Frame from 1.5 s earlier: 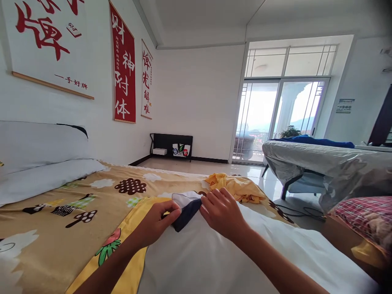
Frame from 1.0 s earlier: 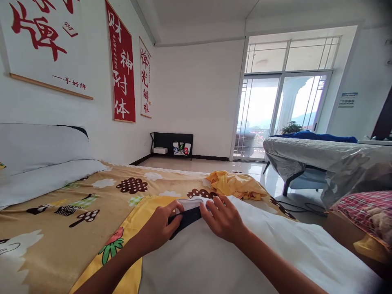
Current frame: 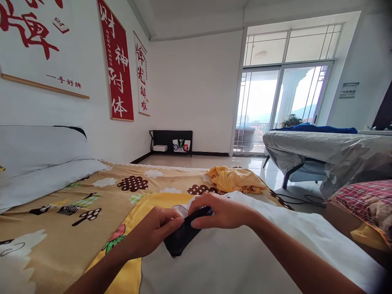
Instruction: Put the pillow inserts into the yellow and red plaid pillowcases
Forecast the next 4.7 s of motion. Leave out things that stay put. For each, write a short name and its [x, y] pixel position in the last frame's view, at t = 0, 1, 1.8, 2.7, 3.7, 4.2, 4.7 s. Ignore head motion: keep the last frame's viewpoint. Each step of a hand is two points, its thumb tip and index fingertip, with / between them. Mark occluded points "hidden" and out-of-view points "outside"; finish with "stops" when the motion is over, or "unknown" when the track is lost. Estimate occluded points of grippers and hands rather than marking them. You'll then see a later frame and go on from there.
white pillow insert with navy label: [239, 253] [240, 263] [242, 264] [225, 242] [228, 239] [223, 241] [218, 245]
left hand: [185, 220]/[174, 236] [164, 226]/[153, 237] [162, 238]/[151, 244] [164, 191]/[170, 195] [153, 205]/[155, 197] [169, 194]/[170, 197] [160, 207]/[168, 206]
right hand: [191, 224]/[190, 222] [215, 209]/[216, 214] [202, 220]/[211, 222] [182, 180]/[190, 185] [198, 190]/[194, 186] [201, 191]/[204, 189] [207, 183]/[206, 178]

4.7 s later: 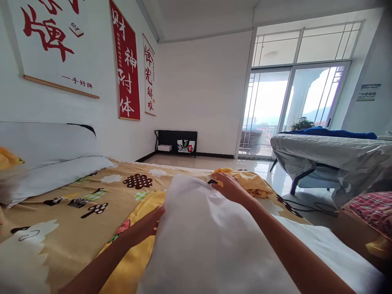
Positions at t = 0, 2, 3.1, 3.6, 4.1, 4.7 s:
white pillow insert with navy label: [220, 245] [274, 250] [261, 245] [269, 250] [274, 250] hidden
yellow pillowcase with carrot print: [132, 249] [132, 249] [132, 249] [174, 233] [166, 242] [155, 222]
left hand: [165, 204]/[172, 204] [181, 218]/[183, 217] [194, 241]/[192, 240] [177, 234]/[182, 225] [185, 204]/[185, 198] [187, 202]/[187, 203]
right hand: [212, 184]/[210, 179] [202, 252]/[191, 232] [228, 196]/[219, 191] [207, 217]/[195, 209] [197, 230]/[189, 230] unknown

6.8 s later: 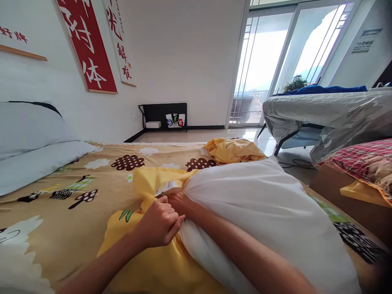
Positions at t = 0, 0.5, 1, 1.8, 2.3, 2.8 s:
white pillow insert with navy label: hidden [245, 225] [242, 217] [245, 217] [240, 221] [259, 231]
yellow pillowcase with carrot print: [153, 241] [154, 248] [149, 227] [147, 234] [152, 209] [149, 239]
left hand: [184, 218]/[172, 230] [166, 220]/[155, 233] [177, 171]/[181, 167] [190, 162]/[186, 170] [188, 209]/[185, 210] [182, 214]/[180, 212]

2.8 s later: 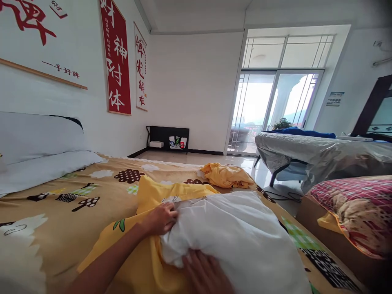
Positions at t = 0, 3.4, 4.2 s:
white pillow insert with navy label: [236, 241] [251, 285] [237, 270]
yellow pillowcase with carrot print: [144, 241] [131, 287] [136, 284]
left hand: [174, 222]/[173, 220] [180, 251]/[187, 231] [172, 248]/[173, 227]
right hand: [201, 272]/[183, 256] outside/[180, 267] [250, 246]/[255, 230]

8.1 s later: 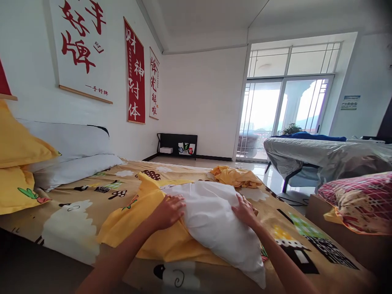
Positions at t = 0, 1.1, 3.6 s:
white pillow insert with navy label: [217, 220] [220, 218] [204, 224]
yellow pillowcase with carrot print: [150, 225] [157, 221] [206, 193]
left hand: [179, 210]/[183, 204] [199, 199]/[196, 199] [177, 210]/[180, 207]
right hand: [229, 202]/[230, 192] [209, 245]/[204, 248] [215, 228]/[204, 213]

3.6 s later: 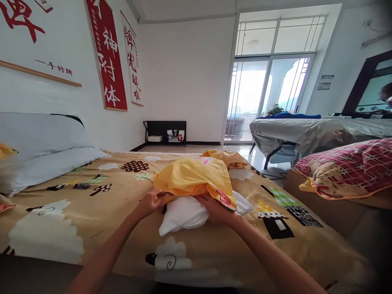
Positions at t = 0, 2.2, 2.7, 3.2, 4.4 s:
white pillow insert with navy label: [193, 211] [206, 253] [202, 251] [208, 207] [214, 206]
yellow pillowcase with carrot print: [195, 180] [204, 206] [202, 204] [197, 171] [192, 165]
left hand: [165, 201]/[168, 197] [151, 263]/[142, 276] [148, 252]/[143, 258] [164, 151]/[163, 152] [180, 185]/[181, 189]
right hand: [204, 213]/[193, 200] [277, 225]/[273, 217] [280, 238]/[277, 234] unknown

